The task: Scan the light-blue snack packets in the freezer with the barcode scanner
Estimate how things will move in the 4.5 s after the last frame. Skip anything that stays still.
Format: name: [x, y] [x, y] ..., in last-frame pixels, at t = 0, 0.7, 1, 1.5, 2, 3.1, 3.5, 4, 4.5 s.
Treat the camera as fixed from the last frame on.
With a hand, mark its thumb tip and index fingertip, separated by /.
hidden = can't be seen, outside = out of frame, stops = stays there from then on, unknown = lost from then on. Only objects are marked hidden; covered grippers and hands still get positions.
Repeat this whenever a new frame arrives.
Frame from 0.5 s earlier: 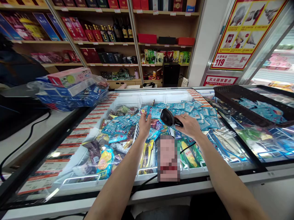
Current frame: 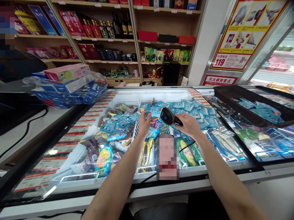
black barcode scanner: [169, 117] [175, 112] [176, 111] [175, 110] [175, 111] [172, 114] [169, 119] stops
light-blue snack packet: [154, 112] [142, 112] [141, 115] [141, 115] [141, 115] hidden hidden hidden hidden
light-blue snack packet: hidden hidden hidden hidden [162, 118] [154, 112] stops
left hand: [152, 113]/[150, 113] [136, 114]/[133, 110] [136, 117]/[134, 110] [165, 121]/[162, 120] [171, 121]/[166, 119] [150, 114]/[149, 113] stops
right hand: [176, 124]/[174, 117] [180, 119]/[181, 113] [182, 118]/[182, 112] [181, 119]/[181, 112] [180, 119]/[180, 112] [178, 121]/[178, 114] [176, 125]/[174, 118] stops

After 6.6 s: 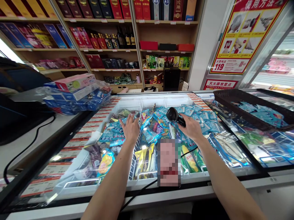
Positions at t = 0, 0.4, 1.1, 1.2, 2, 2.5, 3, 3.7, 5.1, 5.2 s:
black barcode scanner: [174, 116] [175, 114] [173, 117] [173, 117] [169, 122] stops
light-blue snack packet: hidden hidden [160, 110] [159, 110] [154, 116] stops
left hand: [138, 123]/[142, 119] [155, 118]/[154, 113] [162, 112]/[161, 109] [160, 114]/[159, 111] [150, 118]/[150, 116] [151, 118]/[151, 117] [151, 118]/[151, 117] [152, 118]/[151, 116] [149, 117]/[148, 115] [149, 117]/[148, 115]
right hand: [179, 124]/[180, 114] [180, 123]/[181, 116] [178, 124]/[179, 117] [178, 124]/[179, 118] [175, 128]/[175, 121] [175, 128]/[173, 121] [175, 127]/[173, 120] stops

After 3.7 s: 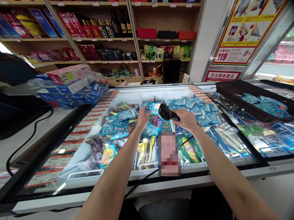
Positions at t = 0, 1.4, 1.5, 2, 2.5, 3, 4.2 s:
black barcode scanner: [167, 113] [168, 112] [167, 112] [171, 115] [174, 114] [173, 114] [185, 108]
left hand: [151, 111]/[150, 109] [148, 110]/[147, 107] [148, 110]/[147, 107] [152, 111]/[151, 109] [156, 112]/[154, 109] [156, 112]/[154, 108] [157, 111]/[156, 107]
right hand: [174, 119]/[173, 112] [175, 118]/[173, 112] [175, 118]/[174, 112] [178, 120]/[176, 114] [181, 120]/[180, 114] [180, 120]/[179, 114] [189, 116]/[190, 110]

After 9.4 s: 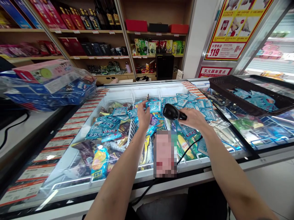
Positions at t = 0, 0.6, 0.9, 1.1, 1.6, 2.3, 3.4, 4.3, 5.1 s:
black barcode scanner: [172, 112] [172, 111] [174, 107] [174, 107] [184, 99] [187, 98] [184, 100] [180, 102] [179, 103]
left hand: [149, 108]/[148, 102] [149, 109]/[147, 102] [149, 108]/[144, 101] [151, 116]/[151, 111] [174, 146]/[174, 140] [183, 155]/[187, 151] [163, 120]/[164, 119] [143, 111]/[145, 105] [165, 106]/[162, 96]
right hand: [180, 119]/[178, 114] [180, 119]/[178, 113] [179, 115]/[179, 108] [180, 115]/[180, 107] [188, 108]/[190, 101] [190, 107]/[192, 99] [188, 108]/[190, 100] [185, 110]/[186, 101] [183, 110]/[184, 103]

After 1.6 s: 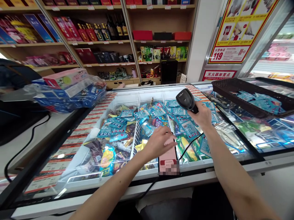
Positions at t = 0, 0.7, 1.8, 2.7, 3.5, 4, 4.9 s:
black barcode scanner: [187, 101] [189, 100] [187, 102] [183, 104] [181, 105] [175, 112] [173, 116]
light-blue snack packet: hidden hidden hidden hidden [167, 105] [155, 108] [157, 110]
left hand: [176, 144]/[176, 139] [184, 151]/[188, 148] [166, 120]/[167, 120] [148, 113]/[150, 107] [169, 108]/[166, 98] [152, 109]/[152, 107] [154, 110]/[155, 109]
right hand: [190, 110]/[192, 103] [192, 109]/[194, 101] [190, 110]/[192, 102] [187, 111]/[188, 103] [186, 111]/[187, 105] [183, 117]/[180, 110] [179, 120]/[177, 114]

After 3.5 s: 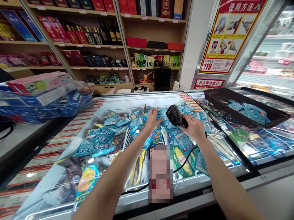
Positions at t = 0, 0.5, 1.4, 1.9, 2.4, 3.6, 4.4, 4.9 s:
black barcode scanner: [176, 116] [169, 125] [167, 128] [167, 128] [167, 127] [199, 105] [184, 112] [174, 118]
light-blue snack packet: [161, 115] [147, 120] [150, 122] [150, 122] [149, 121] [130, 131] stops
left hand: [162, 119]/[159, 108] [144, 121]/[144, 118] [146, 122]/[147, 121] [147, 121]/[147, 120] [146, 121]/[146, 119] [159, 178]/[160, 143] [158, 134]/[155, 122] [164, 119]/[159, 113]
right hand: [180, 124]/[181, 116] [178, 130]/[175, 122] [174, 134]/[172, 126] [174, 133]/[172, 126] [175, 133]/[173, 126] [196, 115]/[203, 109] [187, 120]/[190, 112] [180, 125]/[180, 119]

